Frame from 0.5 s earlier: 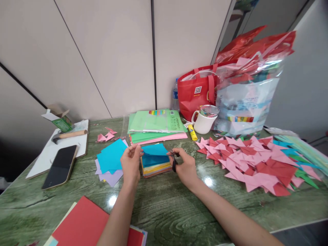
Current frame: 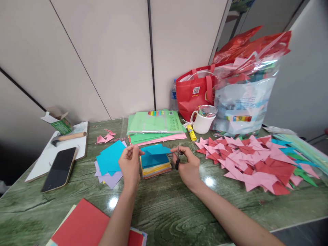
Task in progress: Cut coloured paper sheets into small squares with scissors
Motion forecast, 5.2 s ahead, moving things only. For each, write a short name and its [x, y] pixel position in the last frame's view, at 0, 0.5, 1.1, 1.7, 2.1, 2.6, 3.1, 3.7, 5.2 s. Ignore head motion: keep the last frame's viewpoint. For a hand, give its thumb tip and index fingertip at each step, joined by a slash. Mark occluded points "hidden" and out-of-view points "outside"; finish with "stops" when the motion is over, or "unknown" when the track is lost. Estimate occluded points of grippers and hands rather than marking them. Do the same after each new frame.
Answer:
black-handled scissors: [178, 159] [182, 158] [188, 158] [188, 153] [191, 150] [164, 172] [162, 174] [165, 172] [166, 171]
creased blue paper sheet: [156, 150] [160, 150] [154, 140] [158, 147] [158, 149] [141, 137] [147, 136] [150, 141] [150, 141]
left hand: [139, 146]/[139, 147] [144, 146]/[140, 143] [147, 149]/[139, 144] [148, 149]/[149, 146] [152, 150]/[154, 146] [136, 144]/[141, 140] [142, 145]/[146, 141] [149, 147]/[152, 143] [150, 148]/[154, 145]
right hand: [176, 155]/[173, 151] [179, 157]/[176, 155] [178, 153]/[185, 150] [175, 150]/[184, 143] [183, 144]/[190, 139] [159, 184]/[156, 173] [156, 187]/[156, 177] [157, 179]/[158, 173] [158, 180]/[159, 172]

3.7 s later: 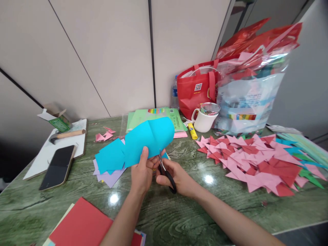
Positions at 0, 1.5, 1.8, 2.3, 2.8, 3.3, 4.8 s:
left hand: [148, 146]/[151, 142] [149, 147]/[154, 144] [149, 147]/[154, 144] [149, 147]/[155, 145] [150, 148]/[157, 146] [150, 148]/[156, 146] [150, 152]/[150, 150]

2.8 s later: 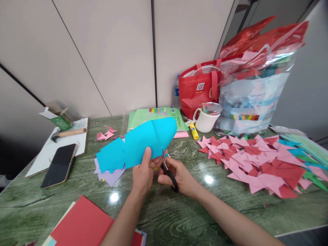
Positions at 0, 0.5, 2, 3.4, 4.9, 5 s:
left hand: [151, 147]/[158, 145] [151, 147]/[158, 145] [151, 151]/[151, 149] [149, 151]/[149, 149] [152, 154]/[149, 151] [152, 154]/[150, 152]

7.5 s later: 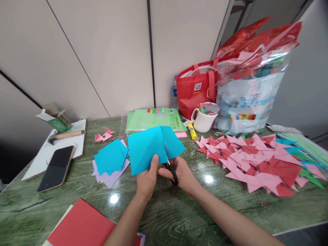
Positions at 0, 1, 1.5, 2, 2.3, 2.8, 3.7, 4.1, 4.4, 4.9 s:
black-handled scissors: [169, 167] [170, 165] [170, 165] [170, 165] [171, 165] [172, 165] [192, 153] [179, 156] [184, 156] [188, 156]
creased blue paper sheet: [155, 148] [156, 148] [156, 148] [157, 148] [160, 148] [160, 148] [148, 155] [158, 186] [166, 159] [172, 156]
left hand: [155, 157]/[150, 151] [156, 157]/[150, 150] [156, 157]/[152, 150] [156, 157]/[152, 150] [158, 157]/[155, 152] [158, 158]/[157, 153] [141, 153]/[137, 153] [150, 160]/[156, 161] [161, 159]/[162, 151] [172, 168]/[167, 150]
right hand: [158, 173]/[159, 162] [157, 172]/[163, 167] [157, 171]/[163, 166] [156, 171]/[162, 170] [158, 171]/[165, 171] [158, 171]/[166, 173] [187, 144]/[185, 142] [168, 157]/[168, 151] [176, 148]/[178, 144] [178, 148]/[180, 145]

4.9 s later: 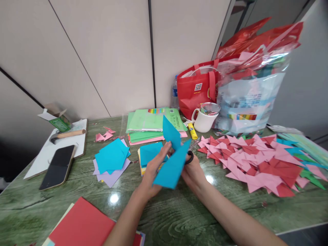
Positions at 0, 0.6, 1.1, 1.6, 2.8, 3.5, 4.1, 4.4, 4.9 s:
black-handled scissors: [188, 156] [174, 166] [161, 175] [164, 172] [164, 170] [164, 169] stops
creased blue paper sheet: [173, 156] [139, 137] [141, 136] [144, 140] [146, 141] [146, 141] [150, 142] stops
left hand: [172, 167]/[168, 149] [144, 146]/[150, 144] [145, 146]/[150, 149] [153, 150]/[159, 152] [153, 153]/[157, 154] [154, 152]/[158, 152] [154, 154]/[155, 149] stops
right hand: [179, 147]/[180, 144] [160, 169]/[163, 157] [154, 190]/[155, 175] [156, 184]/[156, 173] [155, 180]/[156, 171] [156, 179]/[158, 172] [156, 179]/[158, 166] stops

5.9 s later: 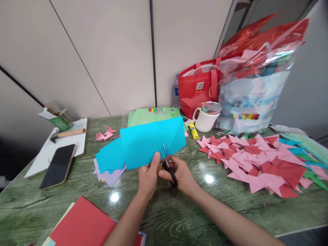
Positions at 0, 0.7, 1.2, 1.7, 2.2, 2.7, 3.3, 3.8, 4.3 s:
black-handled scissors: [168, 167] [168, 167] [168, 166] [167, 167] [164, 170] [165, 168] [176, 160] [185, 154] [185, 154]
creased blue paper sheet: [153, 141] [153, 141] [154, 141] [134, 146] [88, 155] [71, 165] [106, 156] [105, 159] [105, 159]
blue paper square: hidden hidden hidden [174, 136] [117, 135] [114, 150] [117, 149] stops
left hand: [157, 154]/[157, 149] [157, 155]/[158, 152] [158, 155]/[160, 157] [156, 151]/[155, 151] [113, 151]/[107, 154] [102, 158]/[101, 160] [133, 144]/[132, 146] [156, 164]/[156, 147] [153, 160]/[155, 149]
right hand: [157, 176]/[161, 164] [157, 173]/[161, 165] [157, 172]/[161, 165] [156, 174]/[162, 168] [154, 176]/[159, 171] [156, 175]/[160, 169] [165, 158]/[168, 158] [178, 149]/[178, 149] [178, 149]/[178, 149]

